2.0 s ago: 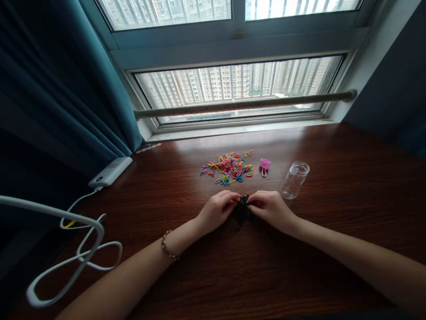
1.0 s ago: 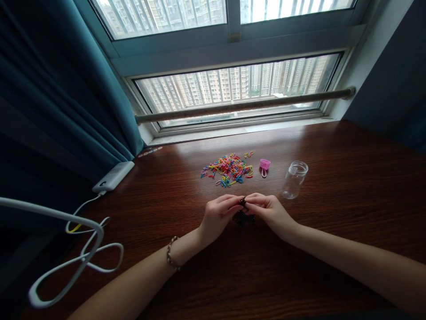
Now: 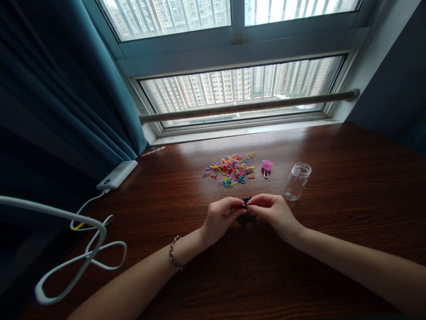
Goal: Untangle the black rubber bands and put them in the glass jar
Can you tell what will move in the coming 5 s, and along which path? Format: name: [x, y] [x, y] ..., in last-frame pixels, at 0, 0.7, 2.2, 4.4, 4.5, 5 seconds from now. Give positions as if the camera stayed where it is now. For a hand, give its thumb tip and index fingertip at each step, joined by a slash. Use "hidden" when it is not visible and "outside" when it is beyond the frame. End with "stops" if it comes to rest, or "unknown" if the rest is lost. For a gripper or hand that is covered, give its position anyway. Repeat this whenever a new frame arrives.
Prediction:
tangled pile of black rubber bands: [246, 219] [246, 219] [246, 219] [248, 209] stops
small bunch of black rubber bands: [246, 204] [244, 205] [301, 158] hidden hidden hidden
left hand: [244, 211]/[243, 206] [241, 206]/[239, 198] [239, 202]/[242, 201] [249, 197]/[249, 196] [248, 194]/[247, 193] [249, 193]/[252, 190]
right hand: [248, 208]/[247, 205] [247, 213]/[243, 205] [304, 161]/[301, 160] [298, 192]/[285, 183] [266, 194]/[258, 183] [254, 194]/[250, 194]

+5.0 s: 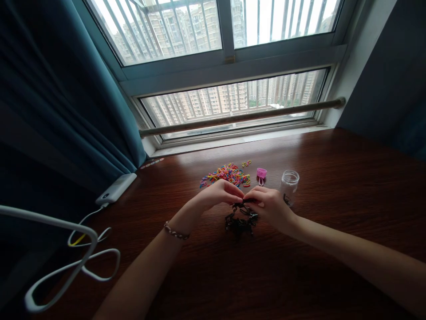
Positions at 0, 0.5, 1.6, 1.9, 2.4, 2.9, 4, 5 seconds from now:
small bunch of black rubber bands: [243, 202] [249, 195] [257, 174] [289, 168] [292, 171] [292, 174] hidden hidden
left hand: [242, 202]/[245, 199] [246, 197]/[251, 193] [254, 175]/[253, 171] [288, 167]/[290, 166] [293, 172]/[299, 171] [292, 174]/[293, 175] [232, 197]/[234, 197] [229, 210]/[235, 209]
right hand: [246, 204]/[243, 203] [249, 197]/[245, 195] [242, 218]/[239, 222] [242, 221]/[240, 226] [241, 223]/[241, 228] [241, 223]/[241, 228] [283, 221]/[278, 227] [251, 216]/[244, 211]

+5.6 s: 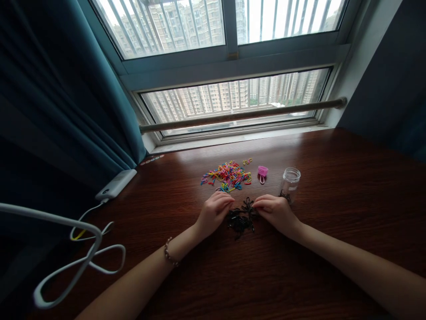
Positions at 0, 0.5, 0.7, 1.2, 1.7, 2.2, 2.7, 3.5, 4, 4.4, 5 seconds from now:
small bunch of black rubber bands: hidden [247, 222] [247, 215] [246, 219] [248, 218] [247, 215] [245, 219] [248, 222] [246, 224] [244, 222] [257, 204]
left hand: [232, 205]/[237, 203] [250, 228]/[252, 214] [246, 219]/[247, 211] [246, 221]/[245, 217] [247, 221]/[248, 217] [245, 219]/[245, 216] [246, 219]/[245, 216] [246, 222]/[249, 219] [247, 226]/[247, 222] [247, 225]/[239, 212] [244, 222]/[242, 214]
right hand: [258, 208]/[252, 209] [254, 224]/[246, 223] [256, 219]/[247, 220] [254, 222]/[248, 224] [253, 220]/[248, 220] [254, 216]/[248, 217] [252, 222]/[246, 223] [252, 222]/[248, 223] [250, 228]/[245, 220] [251, 228]/[241, 223] [263, 214]/[254, 215]

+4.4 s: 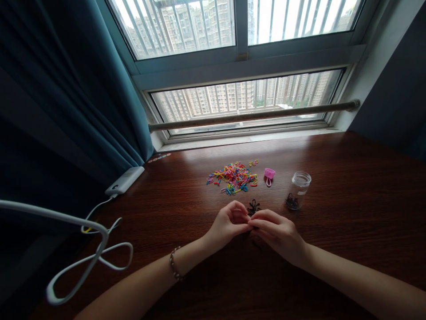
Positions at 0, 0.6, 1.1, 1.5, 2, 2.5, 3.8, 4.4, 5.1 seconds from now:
small bunch of black rubber bands: [251, 224] [265, 206] [301, 174] [301, 175] [299, 178] hidden hidden hidden hidden
left hand: [254, 228]/[246, 214] [251, 224]/[249, 216] [239, 208]/[237, 208] [239, 209]/[237, 209] [239, 209]/[238, 210] [239, 215]/[238, 210] [235, 210]/[237, 212] [241, 221]/[243, 215] [237, 214]/[238, 216]
right hand: [259, 231]/[248, 225] [272, 217]/[262, 218] [302, 173]/[299, 174] [302, 173]/[297, 173] [306, 172]/[300, 174] [262, 217]/[260, 220] [261, 228]/[256, 228] stops

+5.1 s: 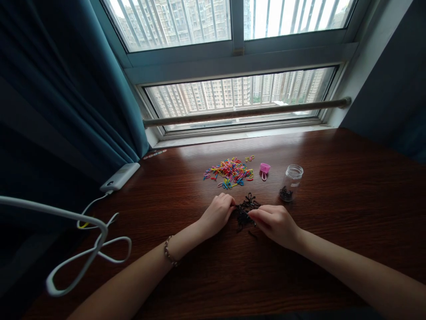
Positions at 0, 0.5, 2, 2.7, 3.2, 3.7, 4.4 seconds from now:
small bunch of black rubber bands: hidden [241, 208] [244, 209] [248, 213] [247, 212] [247, 213] [248, 217]
left hand: [234, 207]/[235, 209] [236, 206]/[237, 208] [243, 215]/[244, 212] [249, 216]/[250, 211] [247, 214]/[247, 209] [247, 213]/[248, 210] [249, 216]/[246, 214]
right hand: [254, 219]/[251, 219] [247, 218]/[244, 206] [250, 216]/[244, 202] [254, 215]/[250, 216] stops

